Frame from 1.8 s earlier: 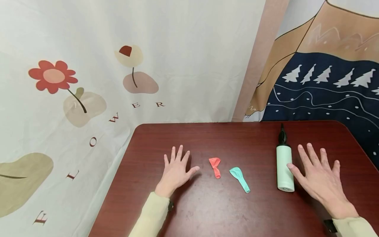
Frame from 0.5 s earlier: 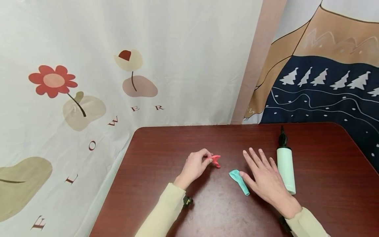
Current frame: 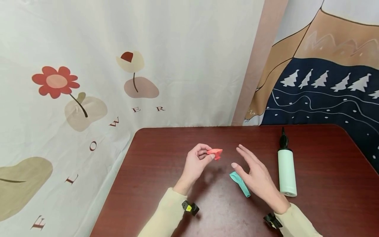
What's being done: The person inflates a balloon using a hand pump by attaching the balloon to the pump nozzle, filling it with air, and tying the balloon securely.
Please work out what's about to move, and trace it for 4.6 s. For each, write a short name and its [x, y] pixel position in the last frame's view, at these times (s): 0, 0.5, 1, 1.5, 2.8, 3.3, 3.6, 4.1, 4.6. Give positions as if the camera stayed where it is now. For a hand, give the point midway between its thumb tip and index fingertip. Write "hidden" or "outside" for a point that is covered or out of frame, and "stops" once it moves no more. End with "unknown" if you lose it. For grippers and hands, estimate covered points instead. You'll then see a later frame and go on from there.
red balloon: [216, 153] [218, 153] [216, 152] [222, 158] [209, 152] [208, 152] [208, 152] [207, 150] [205, 148]
mint and black hand pump: [287, 167] [287, 167] [287, 167] [287, 167] [287, 167] [287, 167] [288, 168] [279, 168] [258, 183]
left hand: [208, 153] [211, 149] [205, 149] [203, 159] [205, 149] [203, 149] [201, 149] [198, 145] [196, 144]
right hand: [230, 157] [220, 161] [223, 162] [220, 152] [267, 159] [287, 171] [284, 172] [273, 170] [254, 190]

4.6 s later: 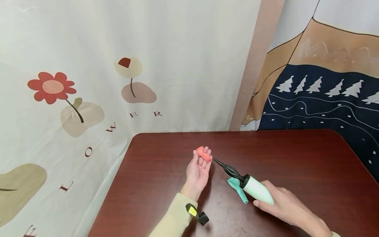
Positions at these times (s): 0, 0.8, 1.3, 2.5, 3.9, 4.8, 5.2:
red balloon: [203, 153] [203, 151] [205, 152] [209, 151] [210, 148] stops
mint and black hand pump: [255, 188] [251, 187] [249, 185] [247, 183] [249, 181] [246, 181] [248, 178]
left hand: [193, 149] [200, 149] [205, 151] [216, 155] [211, 157] stops
right hand: [251, 195] [248, 195] [247, 194] [243, 189] [243, 187] [240, 188] [243, 184]

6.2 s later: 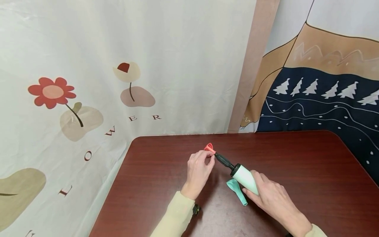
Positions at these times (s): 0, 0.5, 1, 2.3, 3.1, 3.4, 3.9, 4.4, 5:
red balloon: [210, 148] [210, 147] [205, 143] [207, 142] [204, 141] [197, 146] [198, 143] [197, 144] [179, 141]
mint and black hand pump: [244, 177] [244, 177] [245, 176] [244, 171] [243, 169] [237, 174] [234, 173] [233, 173] [227, 179]
left hand: [208, 155] [208, 156] [210, 153] [207, 147] [206, 143] [205, 147] [202, 144] [202, 146] [188, 147]
right hand: [244, 182] [243, 182] [243, 182] [243, 176] [241, 175] [236, 180] [232, 180] [231, 180] [227, 187]

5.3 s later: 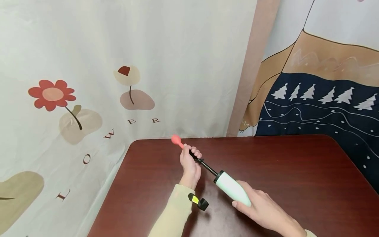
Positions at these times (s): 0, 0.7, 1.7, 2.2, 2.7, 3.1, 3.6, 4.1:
red balloon: [176, 140] [185, 145] [180, 139] [171, 134] [172, 136] [178, 139] [158, 135] [183, 139]
mint and black hand pump: [229, 186] [220, 178] [220, 180] [220, 184] [221, 186] [214, 179] [225, 193] [217, 181]
left hand: [183, 147] [193, 149] [188, 149] [181, 145] [182, 148] [188, 150] [168, 143] [193, 153]
right hand: [227, 194] [219, 186] [219, 188] [220, 192] [220, 194] [213, 186] [226, 199] [216, 188]

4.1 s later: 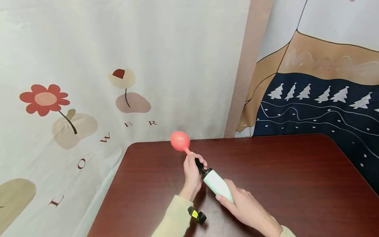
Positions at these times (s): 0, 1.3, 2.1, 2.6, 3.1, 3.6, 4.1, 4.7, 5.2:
red balloon: [180, 141] [179, 148] [164, 136] [179, 134] [166, 133] [180, 140] [162, 140] [172, 138] [158, 137]
mint and black hand pump: [215, 183] [212, 182] [216, 191] [211, 179] [219, 189] [212, 181] [219, 193] [211, 182] [216, 192]
left hand: [190, 155] [187, 154] [173, 148] [185, 148] [175, 145] [188, 152] [169, 149] [182, 151] [168, 150]
right hand: [214, 190] [211, 189] [217, 199] [210, 187] [218, 196] [211, 188] [220, 199] [210, 188] [215, 201]

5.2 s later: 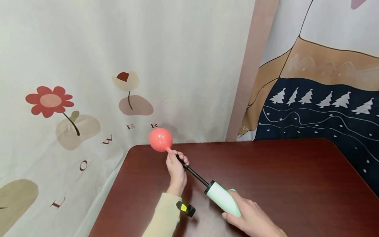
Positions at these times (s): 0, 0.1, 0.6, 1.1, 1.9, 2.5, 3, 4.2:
red balloon: [160, 140] [165, 139] [171, 137] [150, 137] [168, 132] [186, 140] [166, 136] [157, 134]
mint and black hand pump: [218, 196] [214, 193] [210, 186] [218, 196] [215, 190] [219, 189] [219, 196] [222, 201]
left hand: [170, 152] [176, 153] [179, 152] [161, 149] [178, 149] [193, 158] [177, 151] [169, 150]
right hand: [217, 204] [214, 200] [210, 194] [219, 204] [215, 198] [217, 195] [220, 203] [221, 207]

